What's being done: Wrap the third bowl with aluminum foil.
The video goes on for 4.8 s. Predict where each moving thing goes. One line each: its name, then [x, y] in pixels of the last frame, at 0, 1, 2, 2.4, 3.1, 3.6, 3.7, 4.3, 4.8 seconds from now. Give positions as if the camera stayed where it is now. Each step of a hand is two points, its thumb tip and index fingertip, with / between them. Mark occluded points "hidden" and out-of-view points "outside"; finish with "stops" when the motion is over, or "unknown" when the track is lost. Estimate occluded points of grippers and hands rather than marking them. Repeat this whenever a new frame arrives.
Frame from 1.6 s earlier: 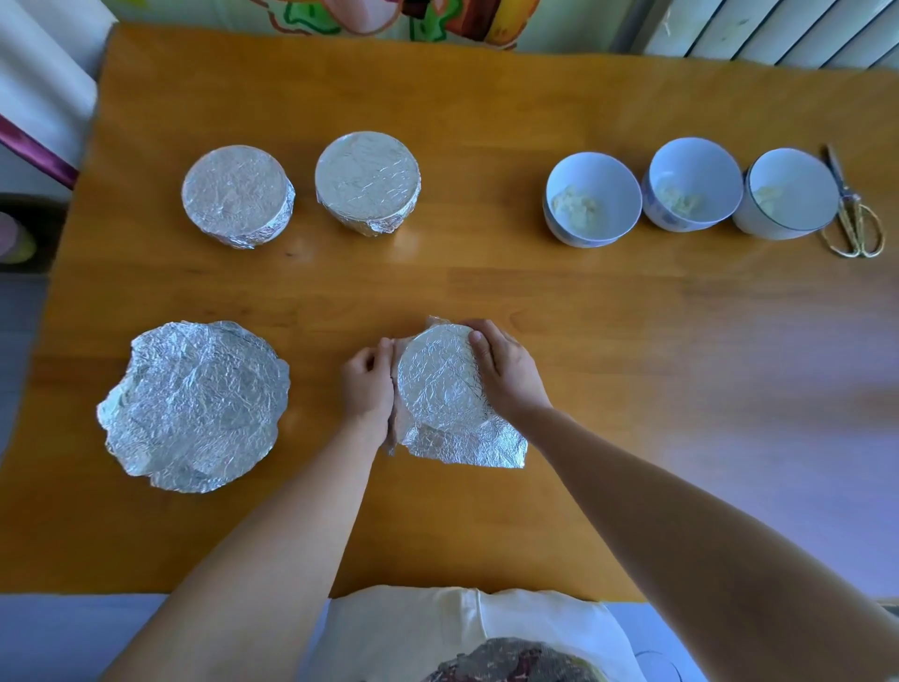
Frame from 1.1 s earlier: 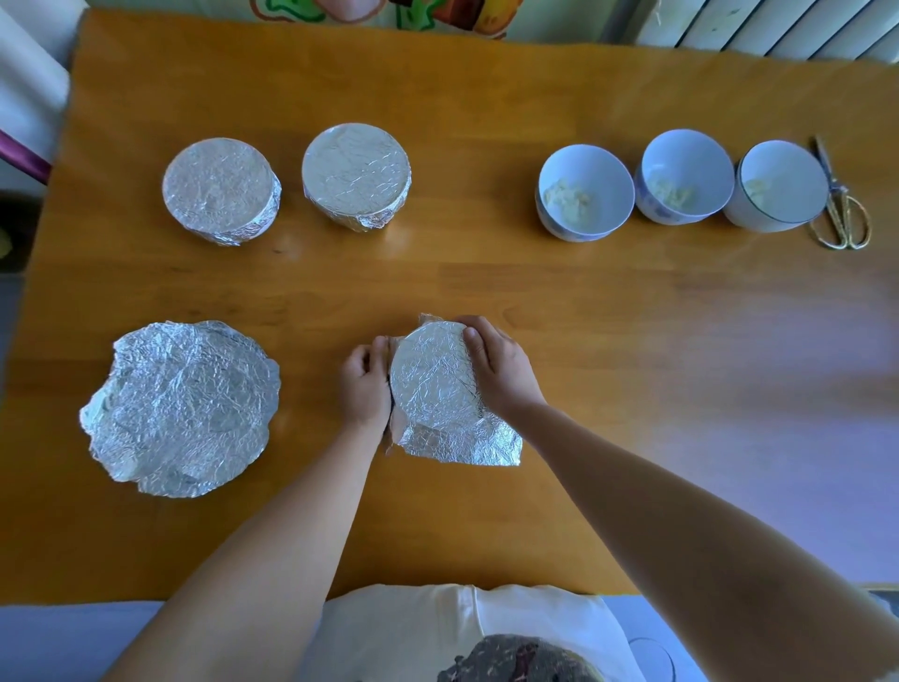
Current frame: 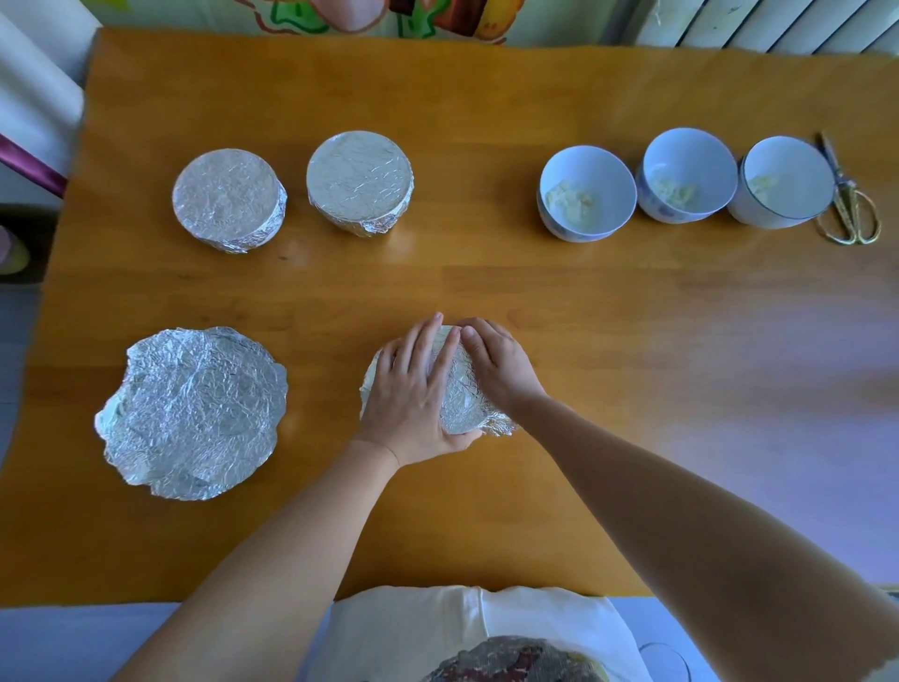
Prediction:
foil-covered bowl: [444, 382] [449, 374] [442, 379] [438, 372] [429, 372] [431, 372] [431, 372] [423, 365] [420, 369]
left hand: [478, 428]/[448, 332] [425, 353]/[407, 324] [408, 341]/[412, 317] [397, 342]/[406, 326] [369, 349]/[354, 318] [387, 330]/[406, 322] [385, 332]/[405, 324] [370, 339]/[388, 358] [383, 326]/[393, 304]
right hand: [464, 329]/[451, 329] [495, 350]/[481, 329] [478, 359]/[484, 329] [486, 344]/[467, 327] [486, 318]/[481, 292] [480, 352]/[472, 328] [480, 349]/[467, 329] [469, 324]/[447, 322] [460, 341]/[459, 313]

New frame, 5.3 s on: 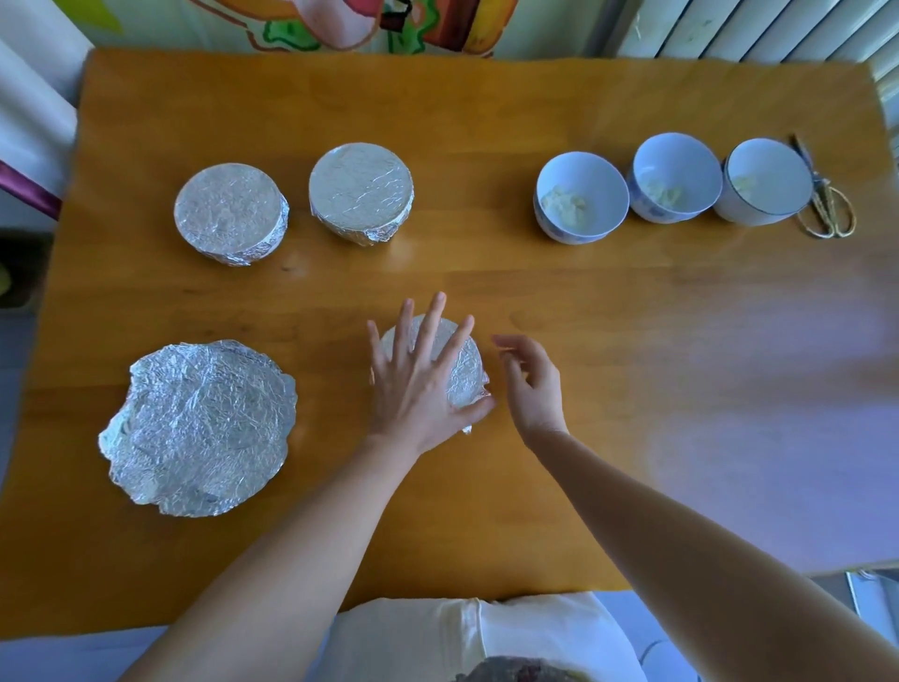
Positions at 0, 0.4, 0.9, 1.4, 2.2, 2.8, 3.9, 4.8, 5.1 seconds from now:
left hand: [490, 396]/[463, 318] [477, 391]/[455, 324] [479, 385]/[450, 321] [479, 381]/[448, 320] [477, 374]/[441, 319] [469, 361]/[439, 319] [440, 357]/[389, 328] [478, 376]/[436, 321] [479, 376]/[435, 320]
right hand: [509, 356]/[492, 342] [482, 381]/[481, 376] [487, 381]/[487, 378] [488, 395]/[480, 377] [477, 380]/[475, 373] [475, 372]/[474, 370] [457, 333]/[444, 326] [475, 360]/[468, 358] [469, 357]/[463, 351]

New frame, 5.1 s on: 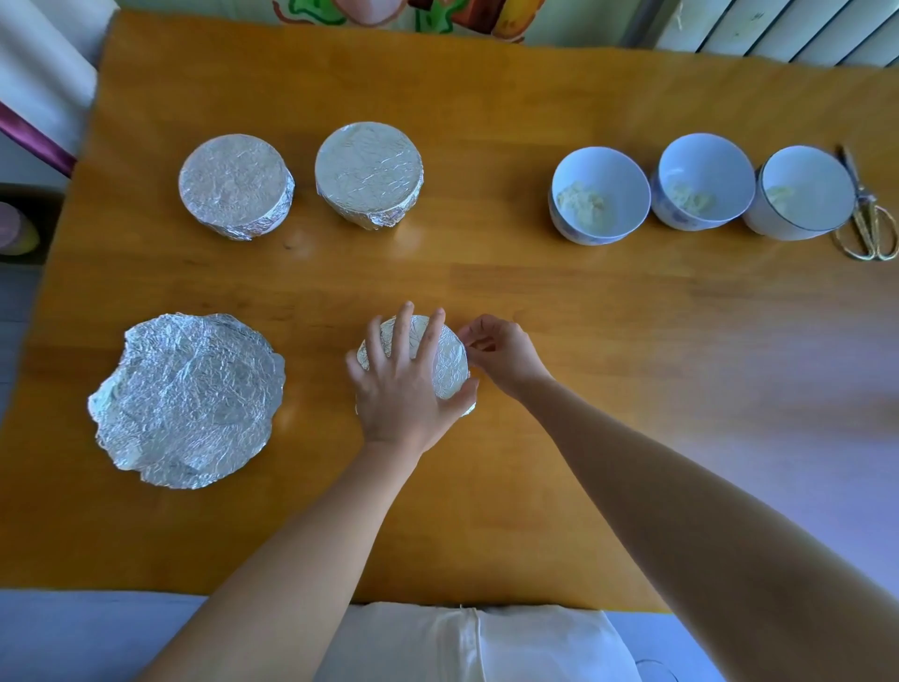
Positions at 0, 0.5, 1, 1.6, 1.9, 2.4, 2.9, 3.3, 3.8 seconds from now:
left hand: [471, 374]/[432, 313] [473, 373]/[430, 310] [473, 370]/[428, 311] [446, 346]/[408, 300] [465, 382]/[444, 322] [461, 380]/[443, 321] stops
right hand: [465, 354]/[459, 347] [462, 332]/[452, 365] [460, 339]/[451, 360] [486, 378]/[468, 350] [472, 380]/[458, 357] [478, 380]/[469, 360] [464, 373]/[465, 372] [463, 366]/[459, 357] [467, 365]/[459, 357]

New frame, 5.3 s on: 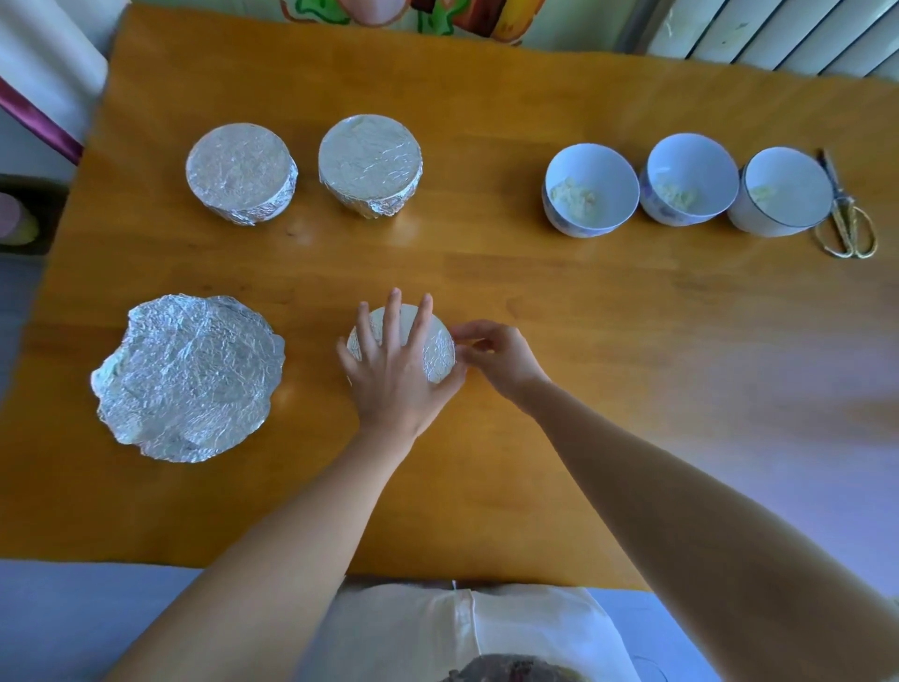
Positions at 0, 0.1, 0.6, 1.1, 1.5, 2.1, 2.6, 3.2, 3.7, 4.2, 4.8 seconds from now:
left hand: [464, 354]/[421, 298] [463, 355]/[421, 300] [458, 356]/[423, 302] [458, 353]/[421, 302] [459, 354]/[421, 301] [459, 347]/[420, 300] [444, 334]/[416, 301] [419, 342]/[379, 321] [465, 376]/[429, 318] stops
right hand: [461, 352]/[451, 337] [460, 353]/[446, 341] [458, 353]/[452, 348] [463, 367]/[449, 351] [467, 363]/[453, 355] [463, 356]/[451, 347] [462, 345]/[436, 355] [433, 316]/[436, 322] [460, 359]/[452, 349] [456, 349]/[451, 357] [454, 348]/[453, 347]

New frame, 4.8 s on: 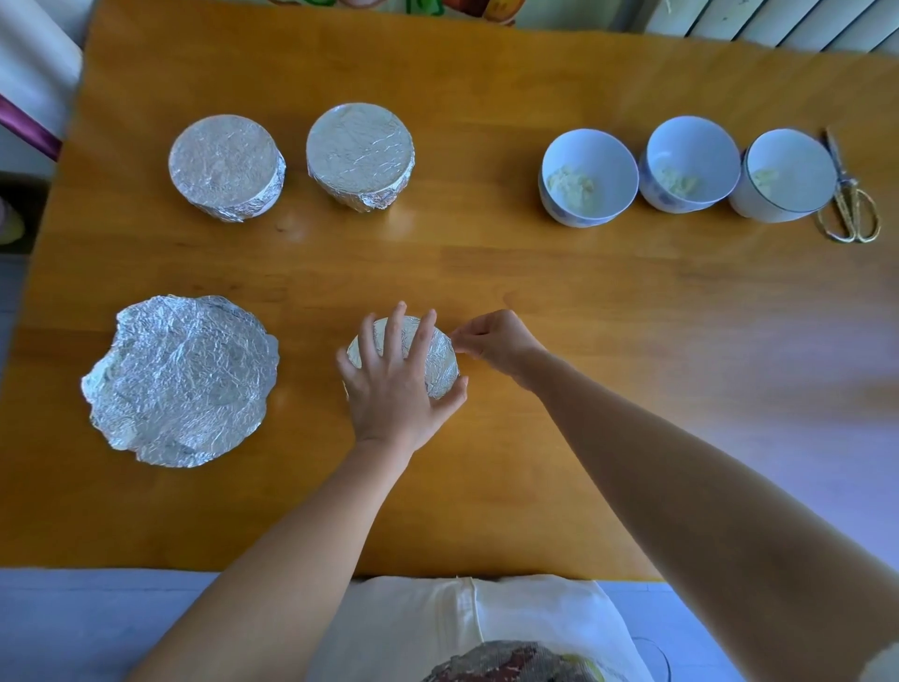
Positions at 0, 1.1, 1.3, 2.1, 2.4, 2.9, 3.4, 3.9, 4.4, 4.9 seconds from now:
left hand: [460, 370]/[422, 314] [472, 351]/[408, 296] [462, 343]/[405, 295] [460, 384]/[424, 313] [461, 382]/[423, 314] [458, 382]/[418, 315] [467, 372]/[391, 302] [469, 376]/[392, 305] [464, 376]/[426, 304] [464, 367]/[425, 307]
right hand: [451, 344]/[450, 343] [441, 319]/[430, 337] [450, 316]/[444, 316] [458, 360]/[456, 360] [459, 358]/[461, 355] [450, 351]/[454, 375] [455, 310]/[447, 325] [469, 347]/[443, 330] [463, 360]/[460, 355] [469, 372]/[455, 355]

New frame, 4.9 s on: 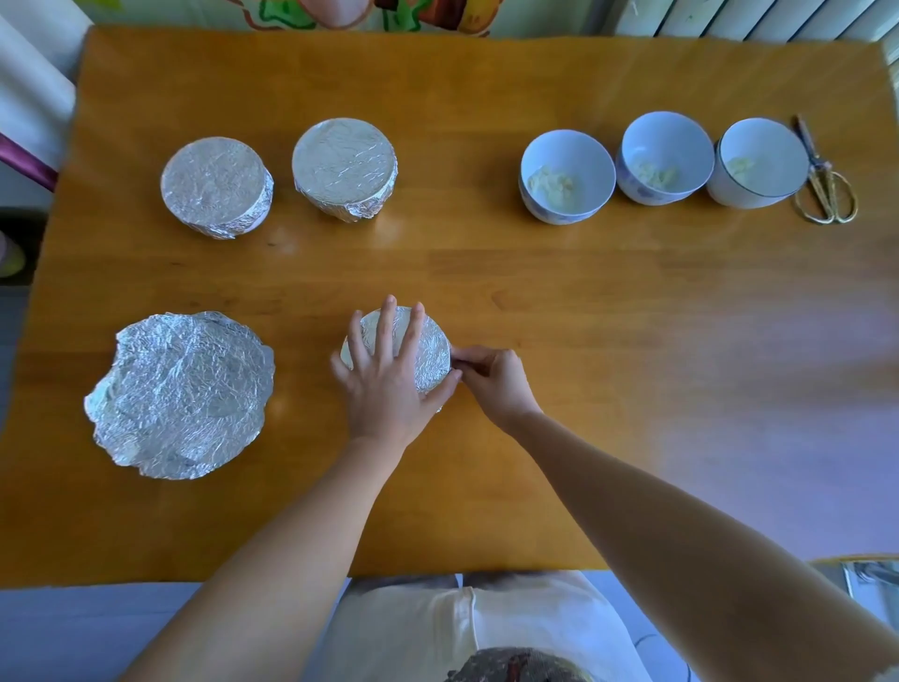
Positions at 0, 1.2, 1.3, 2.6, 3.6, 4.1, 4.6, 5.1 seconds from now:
foil-covered bowl: [398, 356] [397, 343] [398, 343] [400, 330] [401, 328] [401, 325] [404, 314] [426, 285]
left hand: [455, 366]/[414, 309] [353, 325]/[350, 311] [356, 324]/[355, 315] [429, 380]/[434, 300] [437, 364]/[432, 291] [449, 363]/[431, 289] [409, 317]/[362, 262] [361, 272]/[385, 285]
right hand: [461, 370]/[447, 355] [442, 343]/[427, 365] [445, 338]/[430, 360] [445, 365]/[454, 343] [458, 333]/[460, 321] [443, 328]/[449, 327] [447, 310]/[449, 306] [469, 284]/[471, 281]

